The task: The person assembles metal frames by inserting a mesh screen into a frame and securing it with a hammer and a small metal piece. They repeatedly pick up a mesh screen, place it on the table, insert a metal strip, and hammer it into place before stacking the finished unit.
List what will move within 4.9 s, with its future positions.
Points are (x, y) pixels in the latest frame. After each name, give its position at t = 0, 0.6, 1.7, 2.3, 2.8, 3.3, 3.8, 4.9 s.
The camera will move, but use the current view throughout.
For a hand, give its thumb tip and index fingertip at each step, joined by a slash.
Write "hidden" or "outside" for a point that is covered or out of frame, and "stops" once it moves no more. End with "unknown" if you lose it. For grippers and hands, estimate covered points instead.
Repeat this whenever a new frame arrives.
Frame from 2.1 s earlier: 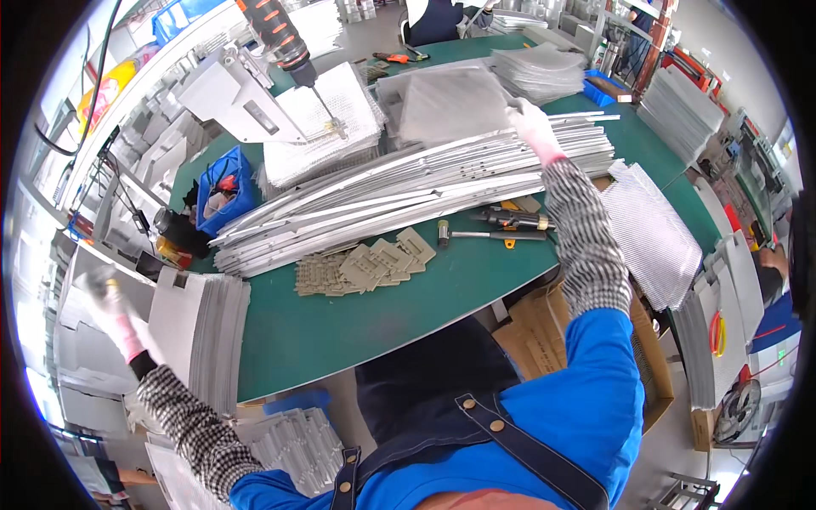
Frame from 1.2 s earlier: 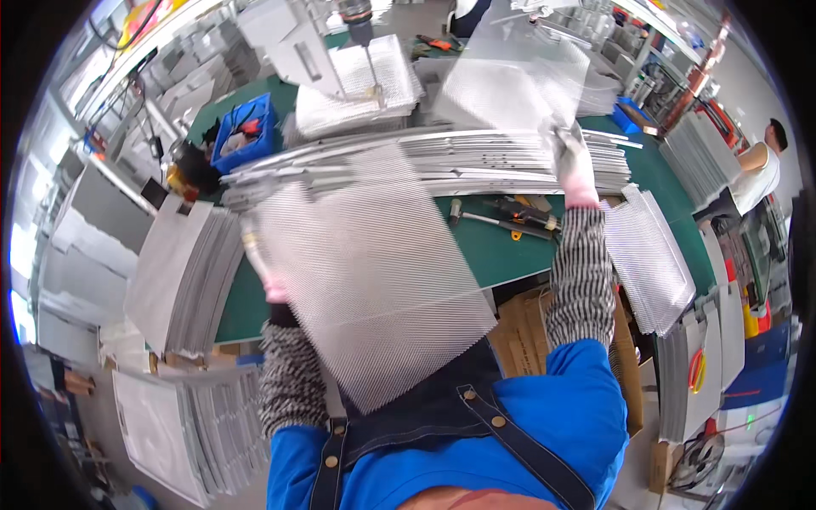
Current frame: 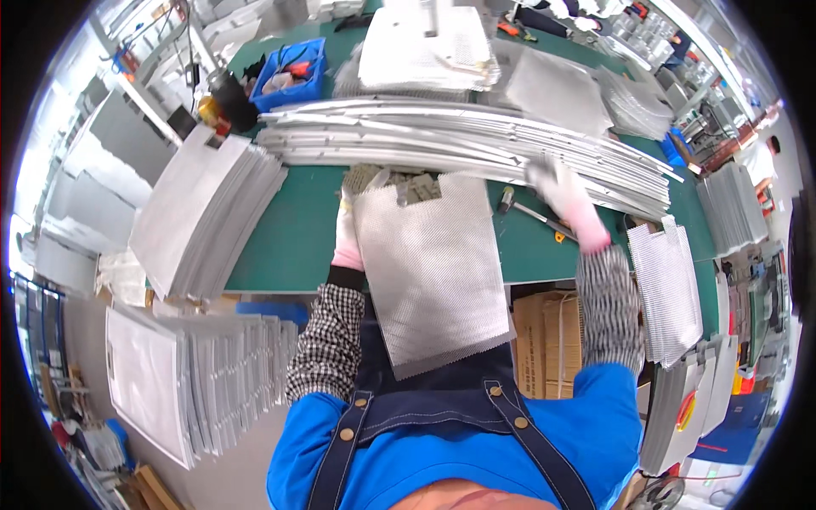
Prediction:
shiny notched mesh sheet: (425, 48) (418, 50) (436, 280) (432, 278) (433, 269) (436, 266) (432, 273) hidden
fine metal mesh sheet: (557, 89) (557, 89) (557, 89) (557, 89) (557, 89) (566, 88) (599, 105) (439, 279)
right hand: (529, 173)/(531, 157) (460, 57)/(465, 36) (507, 286)/(501, 269) (500, 292)/(494, 276) (574, 114)/(595, 110) (595, 112)/(603, 111) (630, 156)/(626, 146) (499, 281)/(494, 265)

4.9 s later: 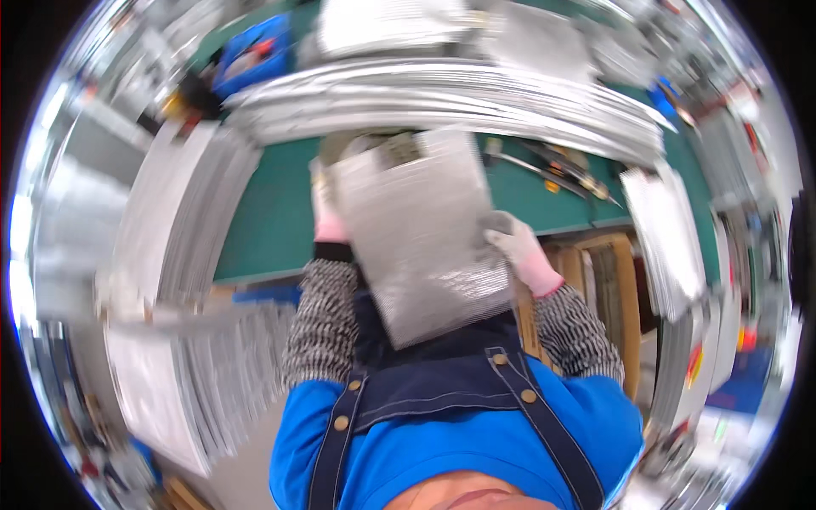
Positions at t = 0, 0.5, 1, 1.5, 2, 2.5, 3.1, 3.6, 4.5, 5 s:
notched metal mesh sheet (base of layered filter): (423, 240) (421, 237) (413, 238) (424, 238) (366, 203) (434, 259) (445, 297) (435, 263) (437, 267) (437, 260)
coarse notched mesh sheet: (666, 240) (672, 230) (577, 192) (421, 241) hidden hidden hidden hidden hidden hidden
small beige latch plate: hidden hidden hidden hidden hidden hidden (451, 154) (434, 154) (427, 176) (424, 195)
left hand: (313, 164)/(355, 150) (305, 158)/(353, 141) (301, 170)/(338, 158) (299, 161)/(348, 144) (195, 160)/(243, 123) (354, 253)/(386, 185) (347, 320)/(403, 240) (357, 209)/(391, 171) (405, 209)/(386, 191) (380, 199)/(388, 171)
right hand: (488, 234)/(480, 218) (647, 240)/(657, 224) (652, 210)/(655, 191) (489, 210)/(477, 195) (456, 220)/(461, 177) (479, 292)/(477, 282) (455, 179)/(459, 161) (457, 158)/(442, 134) (449, 175)/(435, 153) (438, 186)/(427, 171)

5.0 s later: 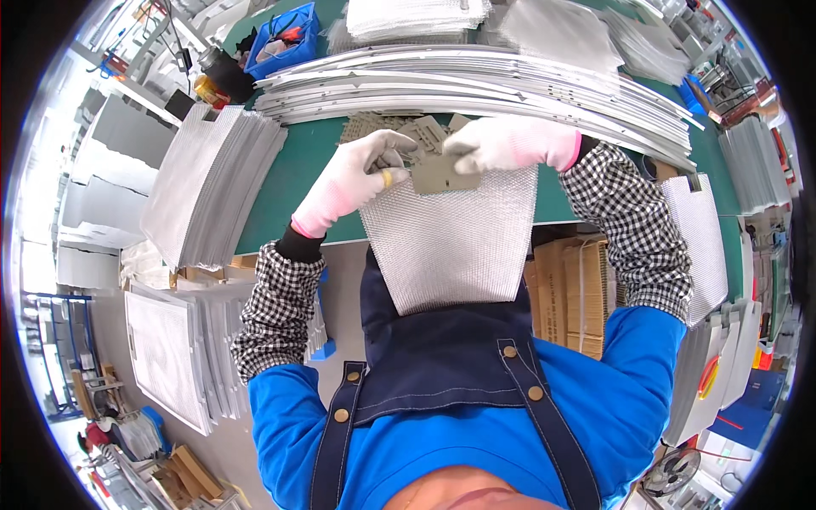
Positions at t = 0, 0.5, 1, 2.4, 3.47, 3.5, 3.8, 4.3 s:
notched metal mesh sheet (base of layered filter): (453, 240) (448, 224) (452, 223) (465, 239) (514, 222) (512, 230) (516, 236) (484, 232)
small beige latch plate: (445, 175) (444, 161) (448, 160) (476, 192) (502, 164) (502, 170) (513, 170) (477, 159)
aluminium frame strip: hidden hidden (503, 73) (433, 175) (536, 131) (536, 138) (549, 147) (509, 137)
left hand: (401, 175)/(411, 149) (378, 166)/(381, 152) (376, 156)/(385, 150) (393, 194)/(380, 159) (451, 150)/(425, 138) (447, 150)/(425, 139) (482, 154)/(455, 138) (453, 145)/(436, 135)
right hand: (459, 167)/(450, 153) (489, 104)/(479, 93) (577, 85)/(575, 71) (559, 184)/(557, 172) (607, 160)/(594, 151) (608, 162)/(593, 154) (606, 184)/(588, 173) (543, 276)/(541, 256)

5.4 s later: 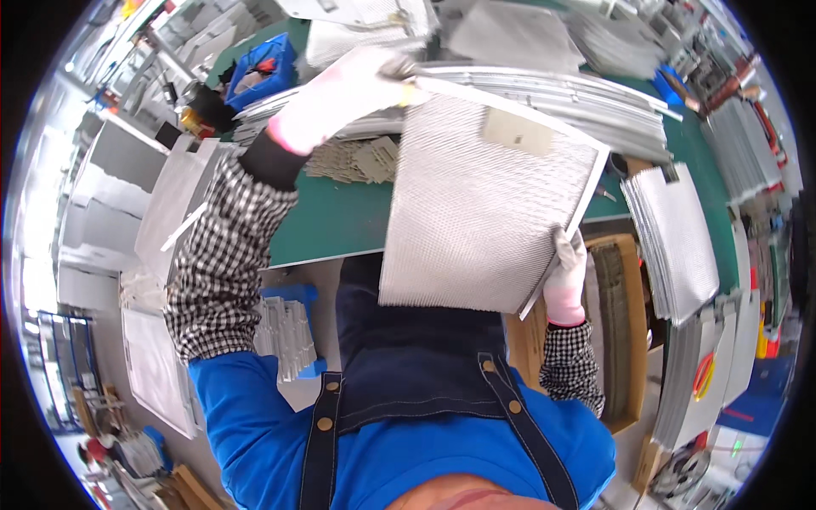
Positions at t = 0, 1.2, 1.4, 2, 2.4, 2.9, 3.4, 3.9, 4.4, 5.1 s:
notched metal mesh sheet (base of layered filter): (485, 201) (460, 153) (448, 165) (455, 140) (465, 148) (437, 81) (417, 252) (373, 279) (351, 297) (385, 283)
small beige latch plate: (518, 131) (507, 54) (480, 64) (504, 36) (515, 47) outside (352, 239) (313, 299) (282, 329) hidden
aluminium frame strip: (510, 106) (497, 33) (473, 44) (497, 14) (511, 26) outside (341, 217) (303, 312) (277, 346) (346, 341)
left hand: (417, 96)/(413, 84) (370, 158)/(374, 145) (362, 185)/(365, 174) (345, 195)/(351, 186) (346, 206)/(351, 188) (305, 175)/(313, 162) (386, 313)/(384, 294) (326, 220)/(321, 217) (334, 237)/(339, 228) (443, 230)/(447, 219)
right hand: (561, 230)/(552, 215) (569, 178)/(556, 170) (553, 173)/(544, 169) (559, 174)/(551, 158) (565, 179)/(561, 163) (572, 114)/(574, 97) (432, 194)/(426, 188) (423, 201)/(425, 194) (370, 219)/(375, 212) (465, 226)/(469, 243)

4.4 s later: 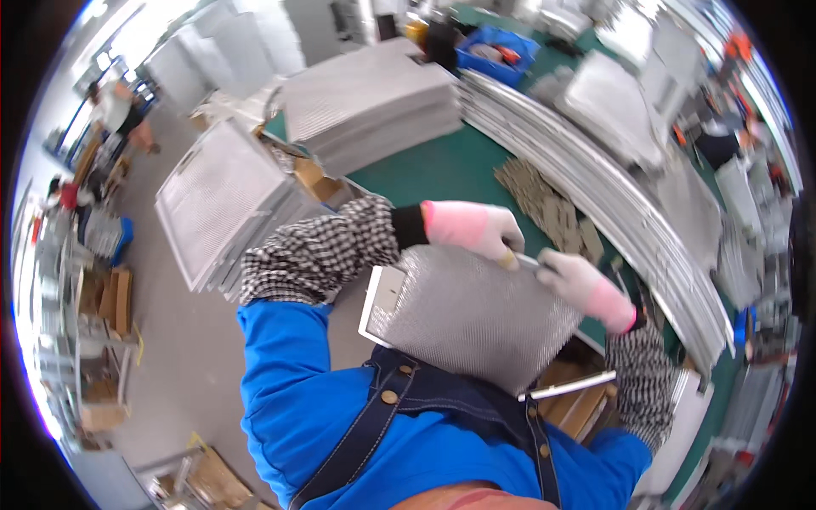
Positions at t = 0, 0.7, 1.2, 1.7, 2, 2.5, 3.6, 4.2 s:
notched metal mesh sheet (base of layered filter): (474, 316) (512, 330) (488, 312) (617, 245) (576, 280) (534, 294) (552, 316) (564, 321)
small beige latch plate: (389, 291) hidden hidden (578, 290) (546, 340) (519, 364) stops
aluminium frame strip: (371, 300) (452, 350) (402, 312) (575, 293) (544, 347) (520, 371) (513, 366) (516, 365)
left hand: (512, 266)/(511, 259) (584, 330)/(584, 321) (528, 272)/(523, 261) (538, 149)/(528, 162) (511, 199)/(507, 211) (585, 225)/(607, 193) (555, 260)/(576, 236) (574, 253)/(569, 228)
right hand: (540, 275)/(544, 271) (592, 336)/(576, 344) (573, 368)/(576, 354) (683, 308)/(689, 302) (662, 303)/(665, 288) (595, 236)/(592, 234) (581, 274)/(588, 263) (592, 282)/(599, 270)

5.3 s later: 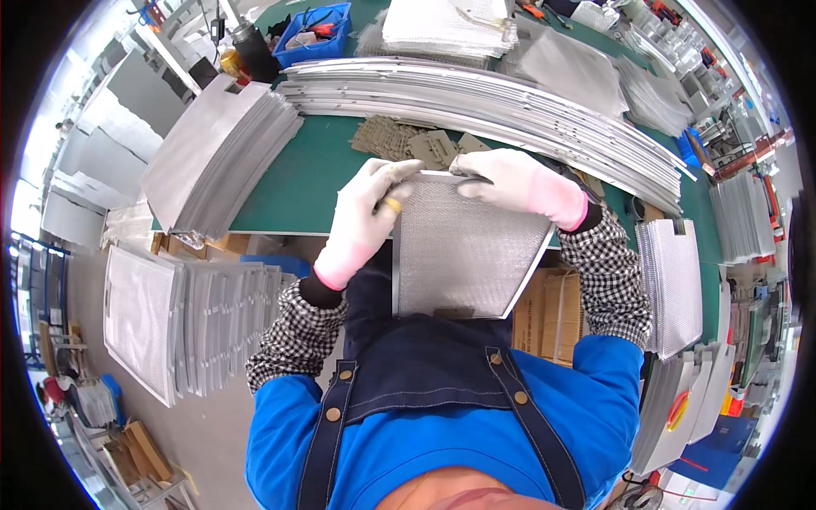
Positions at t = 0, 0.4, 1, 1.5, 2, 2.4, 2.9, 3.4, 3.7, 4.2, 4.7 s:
notched metal mesh sheet (base of layered filter): (469, 249) (462, 264) (447, 191) (338, 134) (326, 136) (319, 137) (320, 136) (320, 135) (313, 143) (349, 138) (354, 131)
small beige latch plate: (454, 312) (410, 272) (335, 201) (277, 145) (260, 148) (258, 147) (258, 148) (259, 146) (257, 150) (290, 132) (295, 127)
aluminium frame strip: (453, 317) (456, 319) (423, 240) (331, 134) (319, 137) (313, 137) (314, 137) (314, 136) (307, 143) (342, 136) (347, 129)
small black-handled mallet: (574, 203) (574, 203) (550, 184) (538, 175) (512, 156) (505, 69) (498, 87) (522, 145) (528, 161) (553, 208) (553, 208)
electric screwdriver with white feeder: hidden hidden hidden hidden hidden hidden hidden hidden hidden outside (512, 15)
left hand: (406, 188)/(417, 161) (397, 205)/(400, 203) (470, 81)/(466, 77) (466, 124)/(462, 80) (454, 118)/(433, 99) (455, 119)/(434, 102) (459, 114)/(437, 100) (449, 110)/(434, 98) (440, 131)/(428, 128) (483, 165)/(473, 152) (496, 143)/(486, 115)
right hand: (461, 193)/(452, 173) (436, 224)/(442, 204) (492, 155)/(480, 106) (522, 168)/(522, 160) (539, 136)/(514, 142) (502, 101)/(484, 73) (512, 111)/(492, 88) (546, 122)/(528, 133) (515, 157)/(510, 131) outside unknown

